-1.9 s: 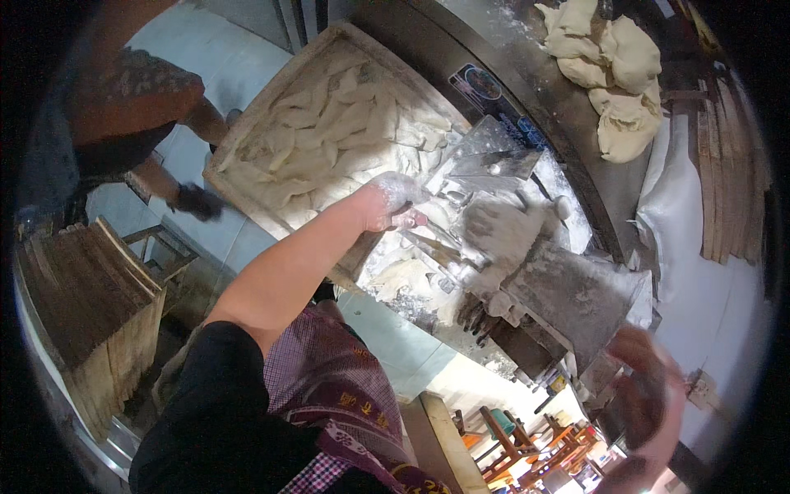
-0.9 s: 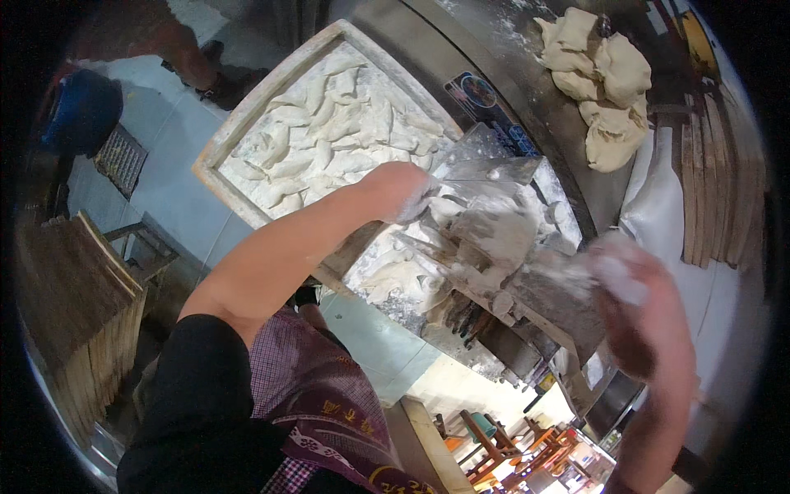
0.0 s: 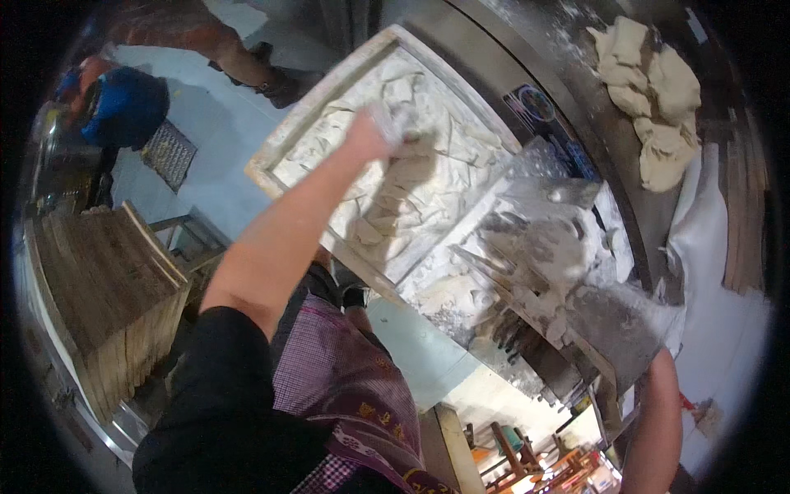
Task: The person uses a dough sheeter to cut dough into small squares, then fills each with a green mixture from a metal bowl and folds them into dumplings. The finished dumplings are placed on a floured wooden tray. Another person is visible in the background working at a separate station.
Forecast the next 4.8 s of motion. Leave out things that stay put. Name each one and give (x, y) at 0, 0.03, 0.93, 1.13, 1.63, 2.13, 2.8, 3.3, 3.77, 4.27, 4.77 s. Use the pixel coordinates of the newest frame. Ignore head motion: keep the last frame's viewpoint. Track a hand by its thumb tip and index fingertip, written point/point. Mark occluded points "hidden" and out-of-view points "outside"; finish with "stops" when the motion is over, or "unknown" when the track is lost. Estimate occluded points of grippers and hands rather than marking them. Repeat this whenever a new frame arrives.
left hand: (425, 130)/(409, 138) (418, 128)/(398, 127) (500, 217)/(504, 214) (463, 204)/(468, 196) (458, 294)/(465, 275) (506, 215)/(512, 208) (428, 202)/(419, 193) (483, 209)/(485, 211) (430, 219)/(434, 218) (476, 219)/(480, 207) (438, 215)/(445, 187)
right hand: (599, 325)/(596, 297) (597, 319)/(591, 293) (637, 316)/(628, 288) (639, 321)/(632, 293) (628, 343)/(631, 299) (660, 369)/(670, 330) (632, 334)/(623, 324) (607, 304)/(592, 294) (677, 387)/(684, 361) (621, 416)/(631, 398) (560, 432)/(555, 424)

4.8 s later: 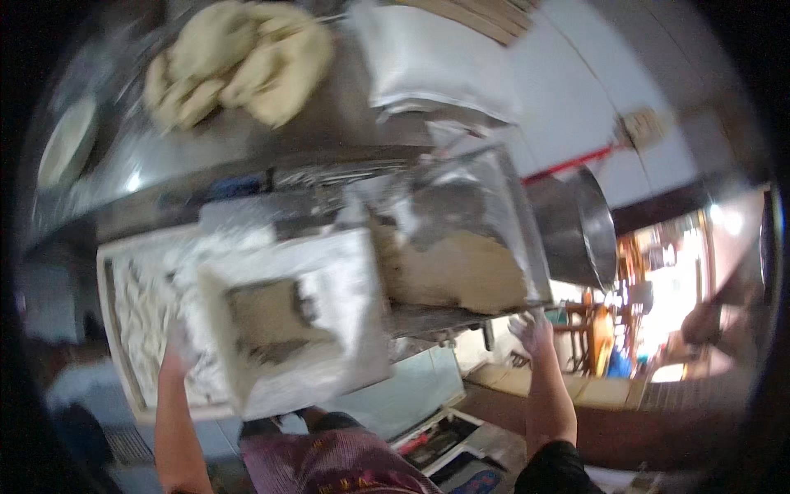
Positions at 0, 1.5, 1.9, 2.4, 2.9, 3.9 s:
left hand: (212, 333)/(200, 310) (156, 307)/(166, 299) (220, 319)/(214, 287) (225, 305)/(225, 292) (226, 301)/(235, 320) (213, 305)/(207, 296)
right hand: (536, 307)/(526, 307) (531, 345)/(531, 328) (460, 272)/(466, 233) (396, 297)/(388, 253) (318, 273)/(311, 269) (240, 329)/(227, 319)

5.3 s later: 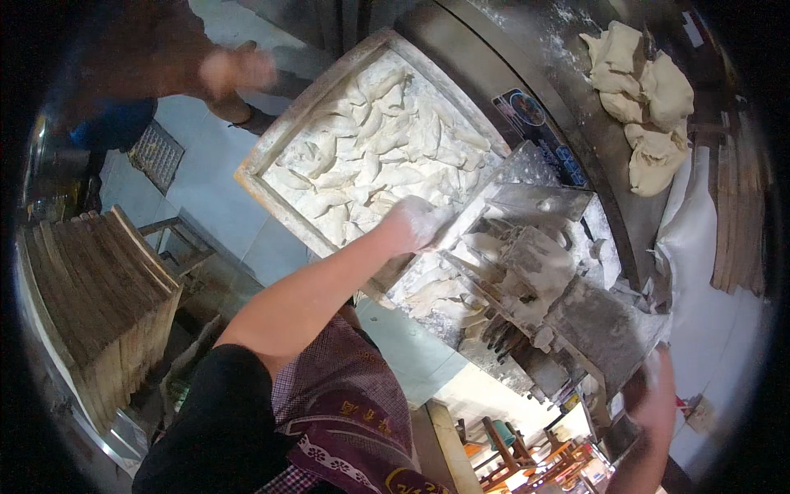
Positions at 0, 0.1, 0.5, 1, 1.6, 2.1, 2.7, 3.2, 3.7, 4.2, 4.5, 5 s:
dumpling with green filling: hidden hidden hidden hidden hidden hidden hidden hidden hidden (513, 334) (529, 364) (553, 420)
left hand: (451, 218)/(431, 233) (471, 216)/(454, 239) (463, 203)/(461, 213) (451, 215)/(445, 199) (459, 217)/(463, 206) (471, 228)/(469, 221) (286, 211)/(293, 204) (258, 252)/(266, 226) (448, 358)/(440, 351) (503, 406)/(531, 341) (511, 404)/(542, 348) (554, 432)/(559, 411)
right hand: (629, 364)/(627, 348) (665, 382)/(670, 360) (678, 390)/(691, 356) (558, 461)/(560, 446) (448, 367)/(441, 360) (445, 315)/(440, 303) (454, 365)/(461, 359) (468, 318)/(482, 310) (461, 358)/(479, 344) (503, 367)/(512, 353) (513, 390)/(527, 363) (560, 421)/(571, 403)

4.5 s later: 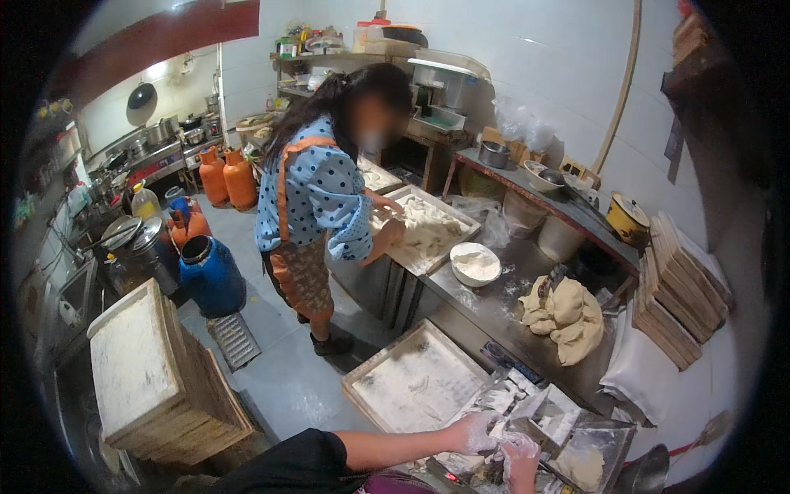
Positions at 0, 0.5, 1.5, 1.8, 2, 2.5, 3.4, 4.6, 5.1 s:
dumpling with green filling: (499, 431) (532, 469) (612, 480) (636, 489) (647, 488) outside outside hidden hidden
left hand: (492, 442)/(501, 420) (533, 469)/(533, 461) (603, 492)/(616, 468) (640, 482)/(639, 480) (656, 475)/(650, 479) outside (481, 481)/(492, 471) (428, 467)/(430, 456) (457, 457)/(460, 444)
right hand: (497, 450)/(503, 441) (541, 472)/(545, 463) (614, 492)/(613, 483) (645, 486)/(645, 480) (656, 486)/(655, 480) outside outside (574, 468)/(577, 452) (564, 470)/(570, 457)

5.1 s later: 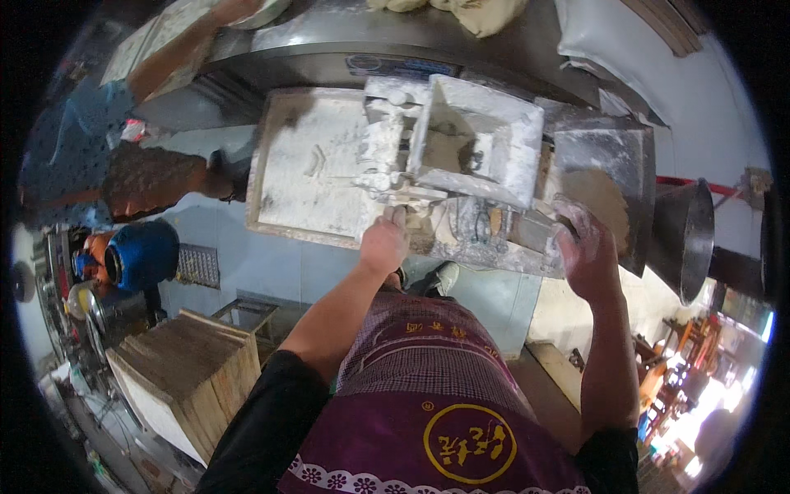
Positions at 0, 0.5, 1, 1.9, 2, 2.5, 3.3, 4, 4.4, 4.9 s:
dumpling with green filling: hidden (477, 259) (544, 265) (611, 266) (613, 264) (655, 288) (676, 283) (676, 285) (671, 293) (664, 303)
left hand: (405, 234)/(398, 212) (481, 267)/(476, 242) (546, 285)/(540, 241) (614, 284)/(611, 241) (616, 289)/(617, 238) (665, 264)/(659, 260) (659, 270)/(671, 270) (548, 291)/(567, 261) (485, 299)/(501, 270) (459, 291)/(465, 263)
right hand: (561, 231)/(562, 204) (506, 276)/(507, 247) (571, 277)/(556, 263) (620, 291)/(615, 268) (622, 289)/(618, 266) (677, 268)/(668, 253) (674, 315)/(680, 298) (652, 308)/(677, 279) (656, 284)/(686, 262) (662, 315)/(681, 287)

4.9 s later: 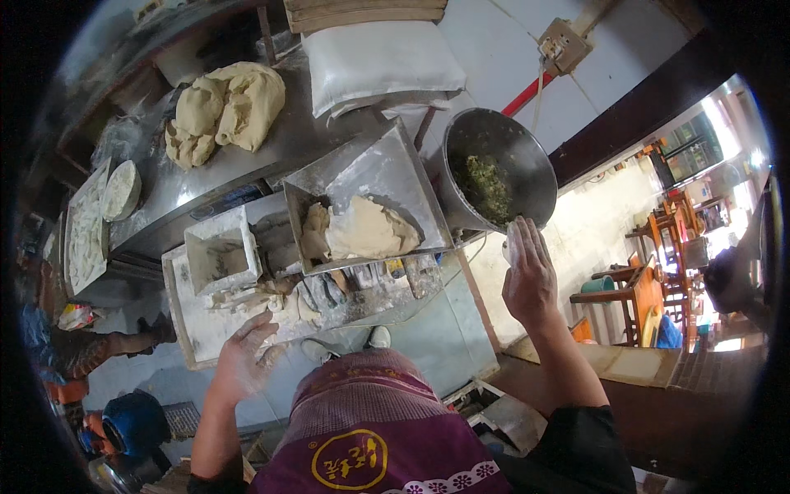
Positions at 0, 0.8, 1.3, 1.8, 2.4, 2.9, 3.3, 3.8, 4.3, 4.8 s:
dumpling with green filling: (509, 249) (232, 259) hidden hidden hidden hidden hidden hidden hidden hidden
elongated dough dumpling: hidden hidden hidden hidden (304, 322) (335, 314) (333, 304) (308, 306) (316, 310) (332, 319)
left hand: (279, 351)/(274, 330) (239, 379)/(234, 362) (271, 328)/(258, 322) (272, 321)/(263, 314) (294, 321)/(299, 313) (297, 321)/(301, 322) (311, 317)/(322, 312) (315, 319)/(300, 289) (325, 329)/(314, 302) (326, 333)/(313, 299)
right hand: (519, 260)/(515, 221) (244, 251)/(232, 242) (243, 271)/(245, 262) (336, 208)/(329, 197) (312, 321)/(313, 312) (361, 308)/(356, 301) (351, 302)/(345, 299) (333, 317)/(331, 303) (334, 317)/(325, 300) (337, 314)/(337, 303)

